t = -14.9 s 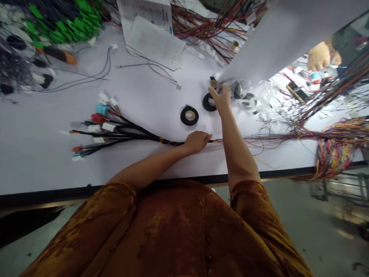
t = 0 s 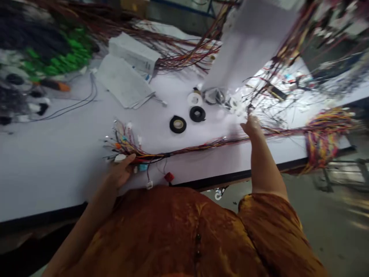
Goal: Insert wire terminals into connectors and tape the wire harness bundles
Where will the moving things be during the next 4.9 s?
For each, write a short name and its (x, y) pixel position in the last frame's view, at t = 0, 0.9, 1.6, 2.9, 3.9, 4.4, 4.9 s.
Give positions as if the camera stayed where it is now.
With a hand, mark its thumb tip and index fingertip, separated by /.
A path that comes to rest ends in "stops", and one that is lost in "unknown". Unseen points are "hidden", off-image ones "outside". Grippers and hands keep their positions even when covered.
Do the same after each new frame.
multicolored wire bundle with connectors: (164, 155) (157, 152) (157, 150) (152, 154) (159, 147) stops
left hand: (140, 154)/(137, 161) (133, 154)/(136, 154) (148, 145)/(148, 148) (143, 144)/(145, 143) (150, 146)/(150, 148) unknown
right hand: (241, 125)/(246, 119) (163, 153)/(160, 150) (158, 139)/(156, 137) (66, 133)/(64, 129) (262, 123)/(254, 118) unknown

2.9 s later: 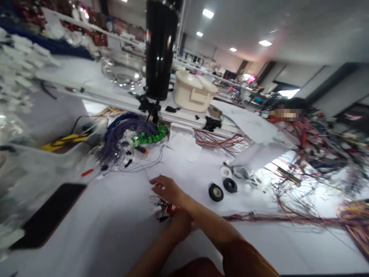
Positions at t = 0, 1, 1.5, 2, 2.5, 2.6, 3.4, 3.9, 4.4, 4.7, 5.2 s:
multicolored wire bundle with connectors: (199, 222) (203, 214) (202, 215) (201, 216) (202, 215) (204, 216) (202, 214) (203, 213) (203, 214) (203, 214) (204, 218)
slim black cutter: hidden hidden hidden (287, 194) (231, 219) (219, 218) (209, 214) (210, 213) (208, 214) (216, 215) (202, 170)
right hand: (153, 188)/(151, 184) (296, 208)/(286, 201) unknown

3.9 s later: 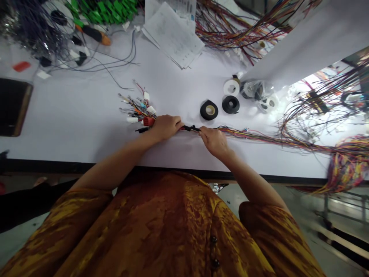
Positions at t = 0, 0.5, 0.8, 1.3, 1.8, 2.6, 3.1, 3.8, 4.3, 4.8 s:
multicolored wire bundle with connectors: (188, 129) (187, 129) (188, 129) (189, 132) (185, 134) (183, 136) (181, 133) (183, 130) stops
slim black cutter: (197, 129) (195, 130) (204, 132) (196, 80) (196, 71) stops
left hand: (183, 123)/(178, 126) (184, 122)/(178, 127) (183, 122)/(177, 127) (183, 126)/(176, 130) (180, 133)/(178, 132) (176, 136)/(172, 137) (171, 131)/(171, 134) (180, 132)/(181, 133) (181, 130)/(182, 131) (181, 128)/(181, 129)
right hand: (200, 132)/(200, 134) (200, 133)/(198, 133) (214, 136)/(211, 137) (207, 95)/(204, 88) (193, 138)/(184, 134) (189, 137)/(189, 139) (214, 153)/(217, 154) (188, 137)/(185, 132) (191, 129)/(189, 133) (185, 133)/(185, 135)

